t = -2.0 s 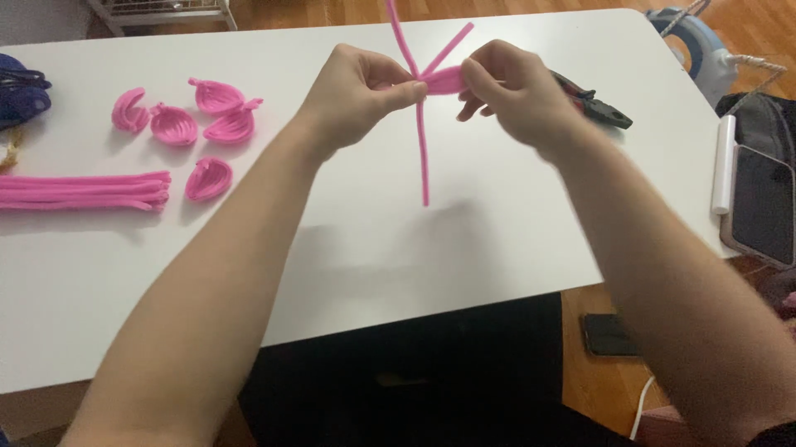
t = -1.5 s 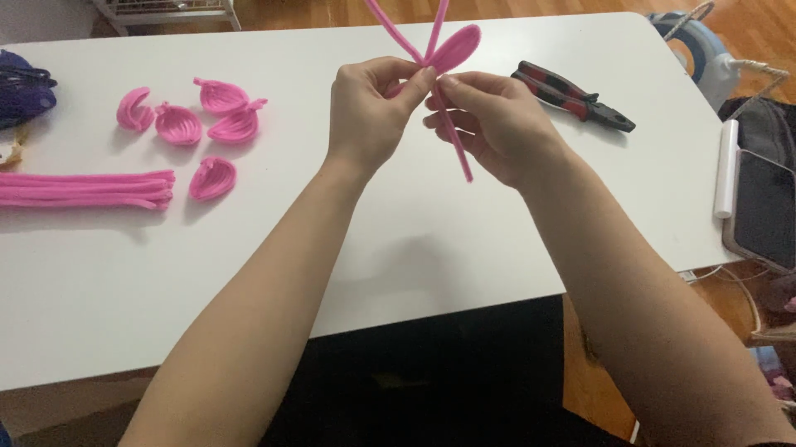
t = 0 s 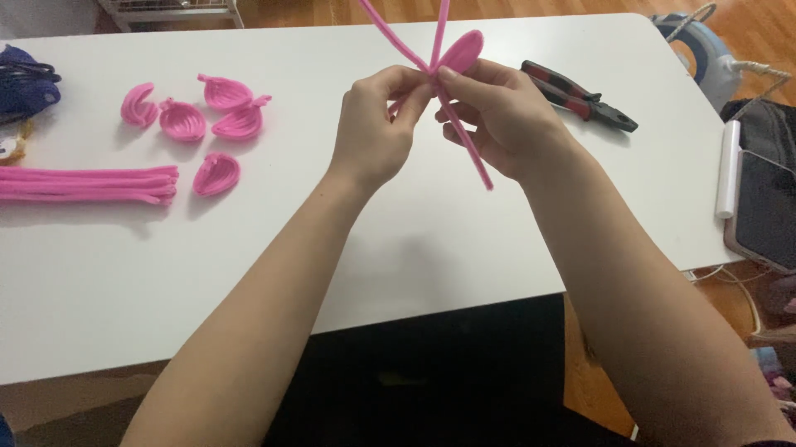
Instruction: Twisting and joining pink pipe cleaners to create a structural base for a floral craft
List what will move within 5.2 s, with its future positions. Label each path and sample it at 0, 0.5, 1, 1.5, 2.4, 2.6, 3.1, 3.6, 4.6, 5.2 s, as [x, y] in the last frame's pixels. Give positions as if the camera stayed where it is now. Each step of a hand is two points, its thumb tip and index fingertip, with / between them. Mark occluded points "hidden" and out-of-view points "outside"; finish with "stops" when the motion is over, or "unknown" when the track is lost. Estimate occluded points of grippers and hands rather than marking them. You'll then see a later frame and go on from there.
pink pipe cleaner petal with loose ends: [439, 70] [446, 70] [448, 68] [441, 64] [432, 71] [424, 71] [417, 83] [409, 93] [411, 104] [402, 93]
left hand: [428, 87]/[441, 90] [436, 81]/[437, 96] [440, 78]/[429, 89] [448, 71]/[451, 89] [423, 74]/[432, 90] [413, 74]/[422, 89] [404, 88]/[416, 100] [406, 92]/[410, 104] [409, 95]/[408, 107] [394, 87]/[394, 97]
right hand: [438, 73]/[431, 82] [443, 71]/[437, 92] [446, 68]/[442, 91] [439, 69]/[428, 81] [452, 58]/[447, 81] [442, 73]/[441, 87] [453, 73]/[454, 93] [452, 89]/[452, 100] [462, 119]/[461, 123] [458, 114]/[457, 120]

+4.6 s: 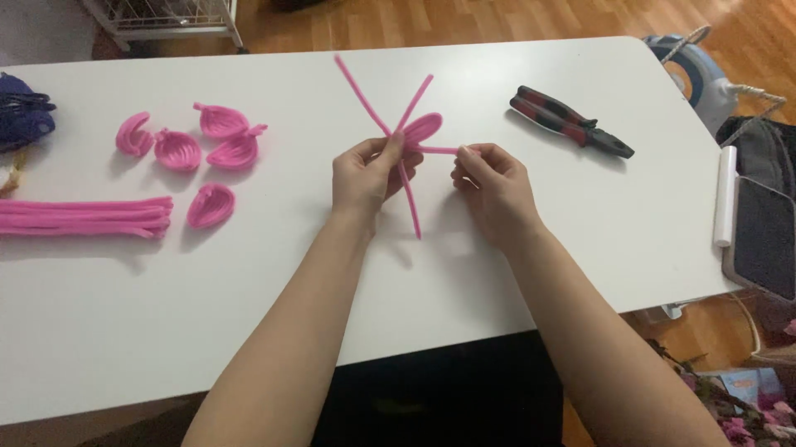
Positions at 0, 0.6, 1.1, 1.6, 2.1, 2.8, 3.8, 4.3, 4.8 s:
left hand: [405, 131]/[405, 140] [391, 119]/[391, 128] [394, 121]/[392, 133] [388, 121]/[386, 132] [391, 123]/[391, 133] [419, 122]/[408, 130] [412, 117]/[408, 130] [405, 122]/[402, 137] [406, 121]/[405, 133]
right hand: [459, 151]/[458, 154] [455, 146]/[455, 152] [453, 141]/[455, 145] [450, 143]/[451, 148] [454, 133]/[452, 144] [424, 128]/[426, 133] [425, 125]/[427, 145] [440, 134]/[438, 146] [442, 127]/[440, 143]

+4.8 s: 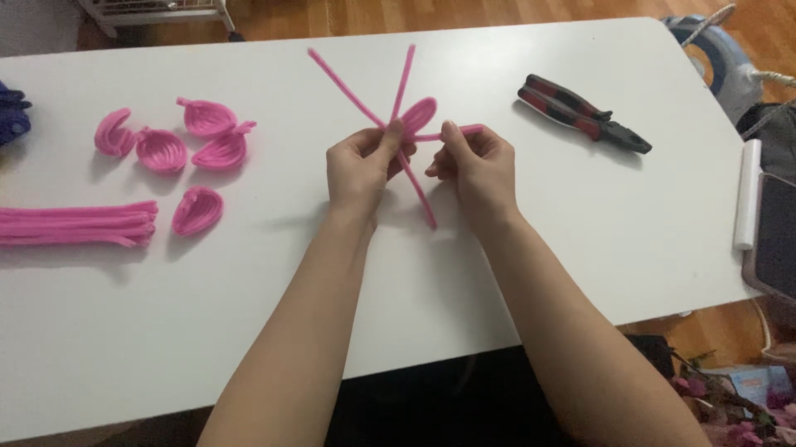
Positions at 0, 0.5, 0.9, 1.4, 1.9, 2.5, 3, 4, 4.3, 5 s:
right hand: [442, 123]/[441, 141] [461, 121]/[454, 130] [456, 126]/[452, 129] [455, 127]/[451, 134] [463, 123]/[451, 126] [440, 135]/[442, 134] [444, 134]/[449, 133] [430, 139]/[430, 142] [423, 146]/[424, 146] [412, 144]/[413, 140]

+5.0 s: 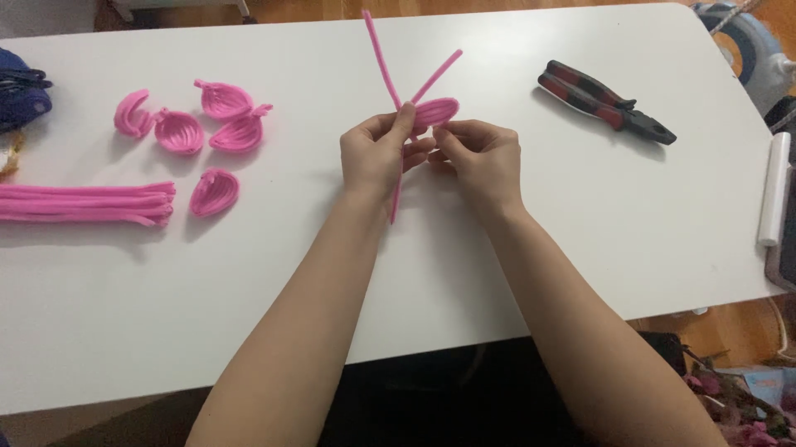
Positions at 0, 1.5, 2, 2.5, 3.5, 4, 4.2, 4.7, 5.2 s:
pink pipe cleaner petal with loose ends: [420, 115] [431, 120] [426, 119] [428, 122] [429, 127] [431, 130] [431, 131] [435, 136] [438, 136]
left hand: [414, 101]/[417, 117] [432, 109]/[422, 124] [419, 108]/[415, 120] [424, 114]/[421, 126] [424, 119]/[419, 130] [427, 121]/[424, 131] [425, 122]/[423, 132] [430, 128]/[426, 140] [430, 130]/[427, 140]
right hand: [429, 130]/[431, 127] [437, 126]/[438, 123] [446, 126]/[444, 127] [453, 125]/[451, 126] [450, 124]/[452, 118] [456, 127]/[459, 121] [458, 123]/[462, 123] [471, 127]/[473, 128] [476, 123]/[478, 122]

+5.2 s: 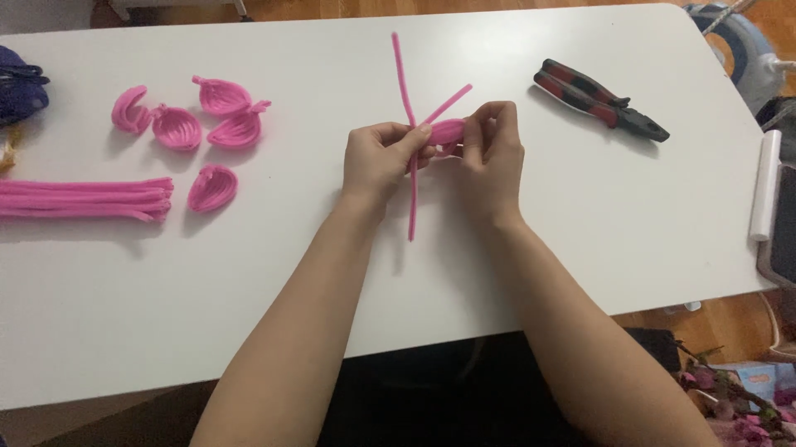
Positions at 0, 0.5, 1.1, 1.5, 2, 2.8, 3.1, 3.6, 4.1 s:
left hand: [428, 127]/[425, 137] [430, 127]/[427, 138] [433, 123]/[426, 133] [436, 126]/[430, 133] [439, 127]/[431, 137] [441, 129]/[434, 132] [443, 135]/[432, 137] [452, 138]/[435, 138] [449, 140]/[434, 142]
right hand: [474, 119]/[476, 119] [463, 122]/[469, 118] [461, 124]/[469, 121] [470, 119]/[478, 119] [472, 118]/[478, 121] [479, 119]/[486, 122] [480, 123]/[487, 127] [482, 121]/[489, 124] [486, 119]/[493, 123]

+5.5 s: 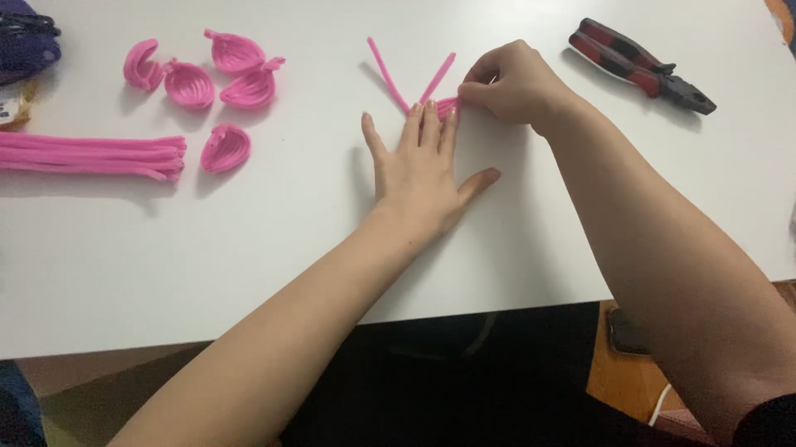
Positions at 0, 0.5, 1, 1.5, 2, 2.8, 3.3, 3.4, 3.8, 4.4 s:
left hand: [497, 167]/[451, 107] [489, 169]/[450, 107] [488, 171]/[450, 109] [479, 163]/[448, 111] [491, 172]/[454, 107] [489, 180]/[453, 107] [486, 181]/[452, 107] [486, 180]/[454, 106] [484, 177]/[453, 104] [478, 176]/[453, 112]

